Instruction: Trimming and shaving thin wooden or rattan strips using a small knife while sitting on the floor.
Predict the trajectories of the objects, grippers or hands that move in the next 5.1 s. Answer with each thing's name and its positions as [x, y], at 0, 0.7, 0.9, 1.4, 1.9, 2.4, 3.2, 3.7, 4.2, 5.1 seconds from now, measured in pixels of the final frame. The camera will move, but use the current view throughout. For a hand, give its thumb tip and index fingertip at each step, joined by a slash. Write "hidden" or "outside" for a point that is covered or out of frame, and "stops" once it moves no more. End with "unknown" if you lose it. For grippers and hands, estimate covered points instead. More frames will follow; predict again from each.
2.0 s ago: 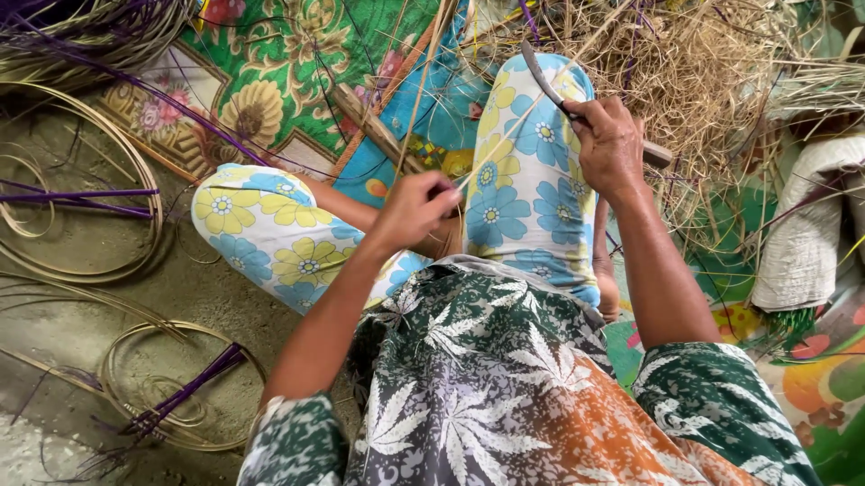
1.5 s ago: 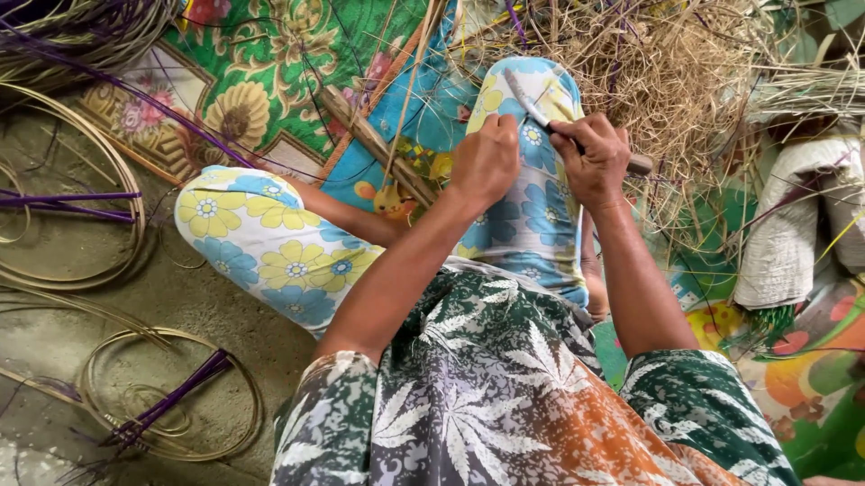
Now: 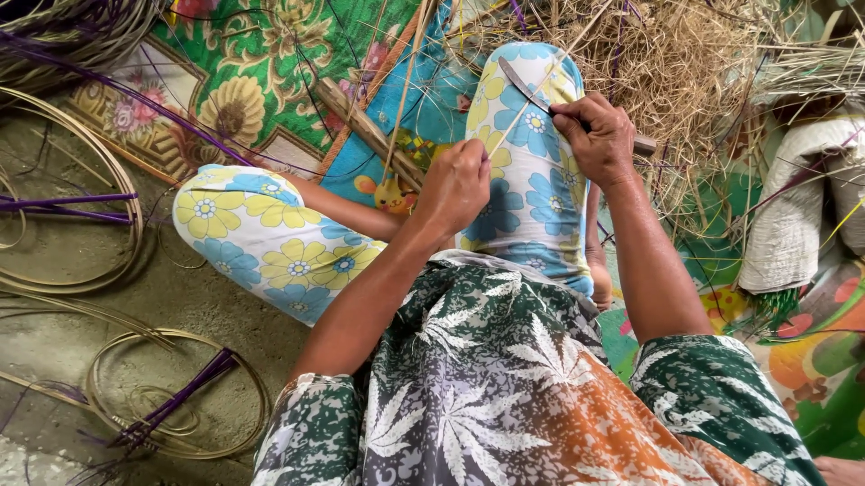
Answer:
curved knife with wooden handle: [568, 117] [570, 118] [571, 118] [570, 115] [574, 106] [600, 72] [570, 105] stops
thin pale rattan strip: [541, 86] [526, 107] [515, 122] [483, 164] [447, 208] [445, 208] [385, 189] [382, 213] [421, 351] [412, 366]
left hand: [486, 163]/[482, 166] [452, 213]/[446, 215] [436, 234]/[429, 235] [393, 289]/[389, 295] [345, 349]/[342, 350] [344, 347]/[351, 346] [217, 251]/[230, 254] [256, 168]/[252, 169] [379, 218]/[377, 204] [409, 268]/[407, 275]
right hand: [551, 115]/[556, 111] [555, 115]/[558, 108] [556, 113]/[559, 108] [558, 111]/[561, 106] [568, 100]/[570, 95] [633, 57]/[631, 52] [570, 47]/[573, 51] [474, 102]/[486, 83] [434, 216]/[420, 190] [421, 266]/[415, 261]

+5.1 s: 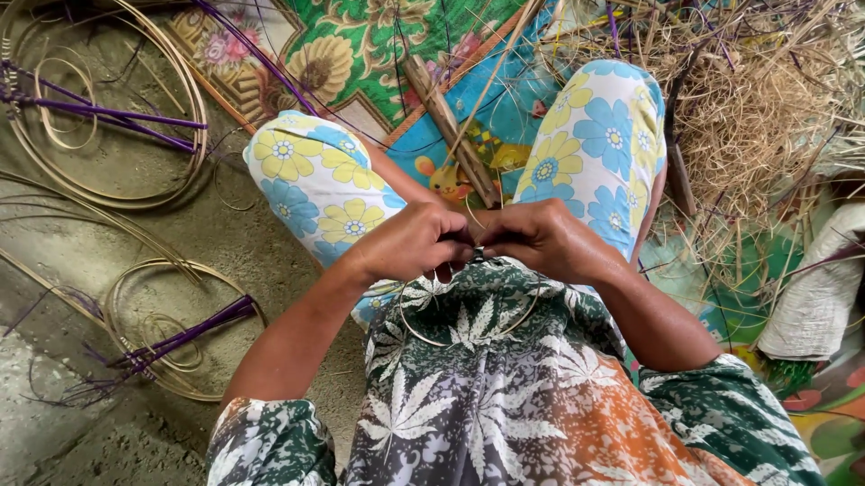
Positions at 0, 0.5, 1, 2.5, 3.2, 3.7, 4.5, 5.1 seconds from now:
curved knife with wooden handle: [670, 140] [670, 140] [670, 140] hidden [692, 149] [728, 195] [708, 196] [741, 157]
thin pale rattan strip: [462, 344] [465, 249] [469, 238] [50, 207] [109, 227] stops
thin pale rattan strip: hidden hidden outside outside outside outside outside [772, 14]
left hand: [472, 254]/[467, 261] [425, 168]/[428, 166] [429, 157]/[429, 152] [150, 274]/[141, 272] [422, 83]/[414, 81] [449, 79]/[443, 82] [446, 61]/[451, 55] [451, 146]/[455, 140]
right hand: [485, 254]/[482, 248] [533, 180]/[525, 155] [531, 169]/[527, 155] [633, 104]/[671, 74] [678, 187]/[698, 176] [702, 194]/[702, 205] [679, 194]/[679, 201] [693, 153]/[695, 165]

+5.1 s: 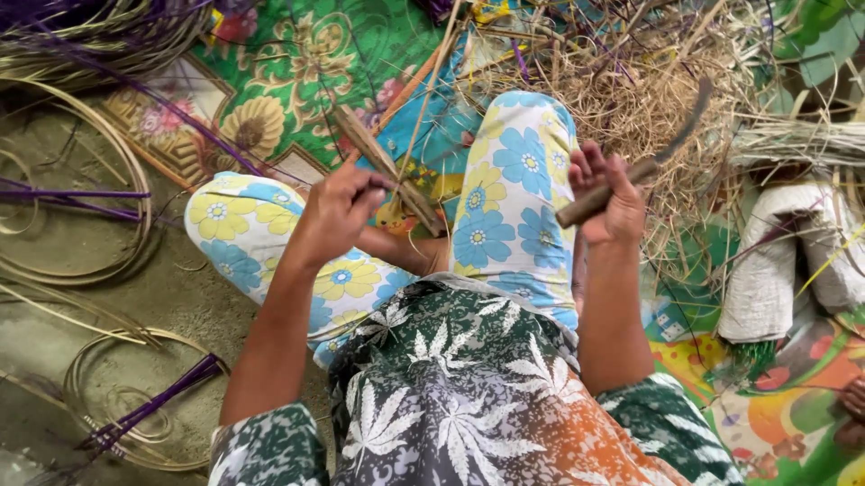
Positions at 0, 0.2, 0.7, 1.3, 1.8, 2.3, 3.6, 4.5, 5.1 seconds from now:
curved knife with wooden handle: [651, 162] [625, 149] [610, 154] [636, 183] [624, 175] [570, 167] [569, 161] stops
thin pale rattan strip: [541, 115] [581, 152] [565, 159] [556, 180] [527, 159] [601, 99] [592, 105] [480, 182] [439, 208]
left hand: [381, 193]/[386, 186] [387, 229]/[399, 224] [390, 239]/[399, 238] [445, 210]/[448, 206] [428, 123]/[434, 133] [515, 155]/[513, 154] [493, 174]/[491, 177] [385, 255]/[388, 253] [287, 333]/[294, 325]
right hand: [616, 159]/[619, 171] [582, 156]/[592, 165] [562, 160]/[580, 165] [675, 171]/[635, 176] [634, 178]/[621, 174] [564, 164]/[581, 176] [550, 155]/[578, 164] stops

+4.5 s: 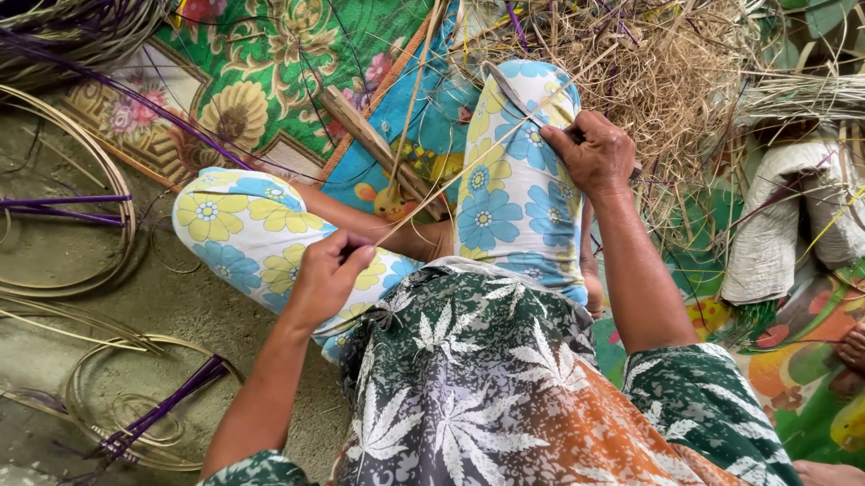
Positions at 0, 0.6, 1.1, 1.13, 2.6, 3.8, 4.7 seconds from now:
curved knife with wooden handle: [557, 132] [557, 132] [619, 110] [623, 105] [572, 133] [569, 128] [567, 125]
thin pale rattan strip: [466, 169] [426, 200] [426, 191] [427, 191] [542, 105] [497, 149] [454, 184]
left hand: [371, 253]/[375, 250] [278, 340]/[284, 331] [286, 327]/[294, 321] [297, 323]/[303, 316] [522, 116]/[523, 112] [494, 137]/[498, 132] [437, 198]/[446, 197]
right hand: [541, 130]/[571, 137] [540, 126]/[573, 141] [595, 95]/[581, 102] [600, 93]/[579, 96] [549, 128]/[551, 120] [551, 119]/[554, 117] [551, 119]/[550, 113]

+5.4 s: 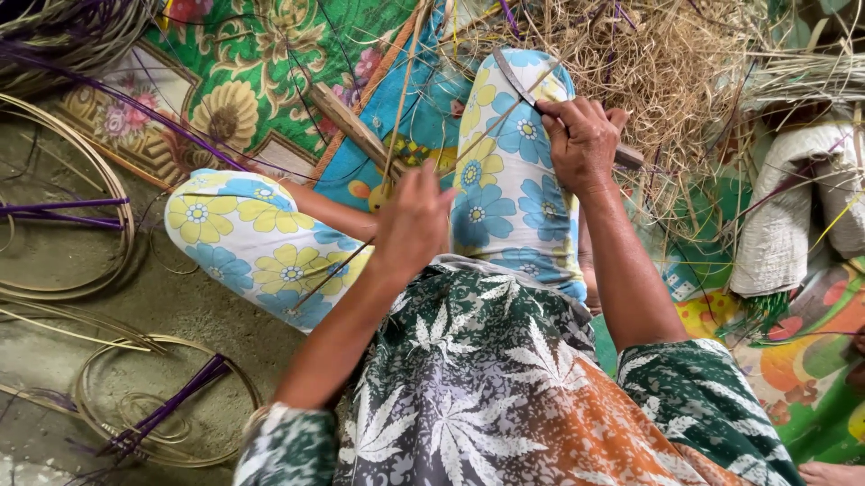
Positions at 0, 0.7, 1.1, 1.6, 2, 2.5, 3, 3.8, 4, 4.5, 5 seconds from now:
curved knife with wooden handle: [557, 119] [557, 123] [557, 120] [557, 117] [594, 119] [586, 133] [562, 128] [560, 121] [561, 118] [573, 109] [659, 79]
thin pale rattan strip: [419, 200] [435, 199] [419, 221] [392, 255] [359, 263] [451, 172] [483, 142] [453, 181] [435, 195] [363, 242] [127, 141]
left hand: [455, 185]/[437, 167] [483, 136]/[488, 139] [465, 162]/[471, 167] [437, 204]/[440, 205] [401, 228]/[400, 227] [490, 144]/[486, 150] [507, 111]/[500, 107] [482, 141]/[477, 145] [469, 156]/[465, 162] [398, 219]/[397, 219] [27, 87]/[37, 90]
right hand: [539, 115]/[542, 109] [536, 115]/[543, 112] [537, 113]/[542, 109] [542, 112]/[543, 103] [591, 83]/[592, 81] [564, 115]/[562, 111] [538, 121]/[545, 120] [544, 115]/[548, 112] [545, 114]/[549, 110] [560, 105]/[557, 98] [663, 63]/[664, 60]

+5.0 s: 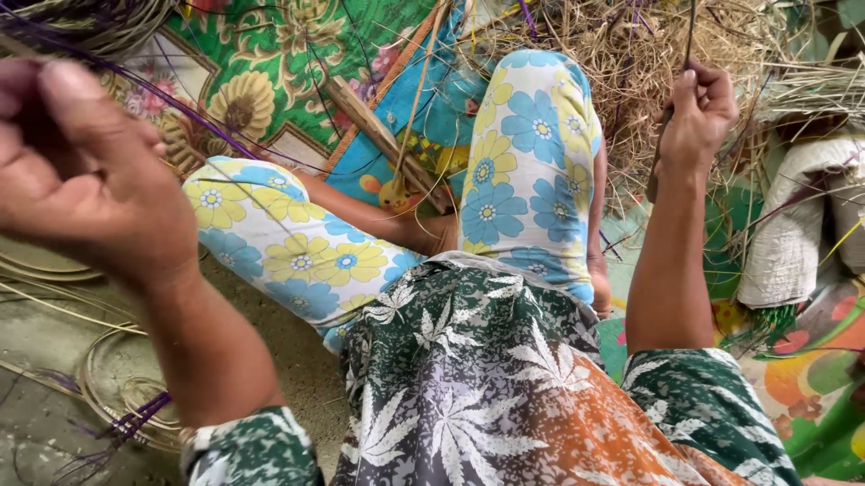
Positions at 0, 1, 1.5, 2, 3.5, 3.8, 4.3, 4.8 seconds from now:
curved knife with wooden handle: [680, 88] [576, 133] [583, 127] [577, 130] [589, 119] stops
thin pale rattan strip: [155, 128] [523, 111] [582, 77] [599, 66] [590, 51] [584, 55] [563, 79] [531, 119]
left hand: [64, 71]/[73, 75] [445, 130]/[448, 119] [477, 149]/[473, 156] [529, 124]/[524, 133] [534, 118]/[531, 130] [525, 128]/[524, 140] [499, 159]/[498, 172] [452, 211]/[451, 226]
right hand: [685, 72]/[686, 68] [558, 127]/[564, 123] [573, 113]/[573, 111] [550, 125]/[561, 121] [564, 110]/[573, 110] stops

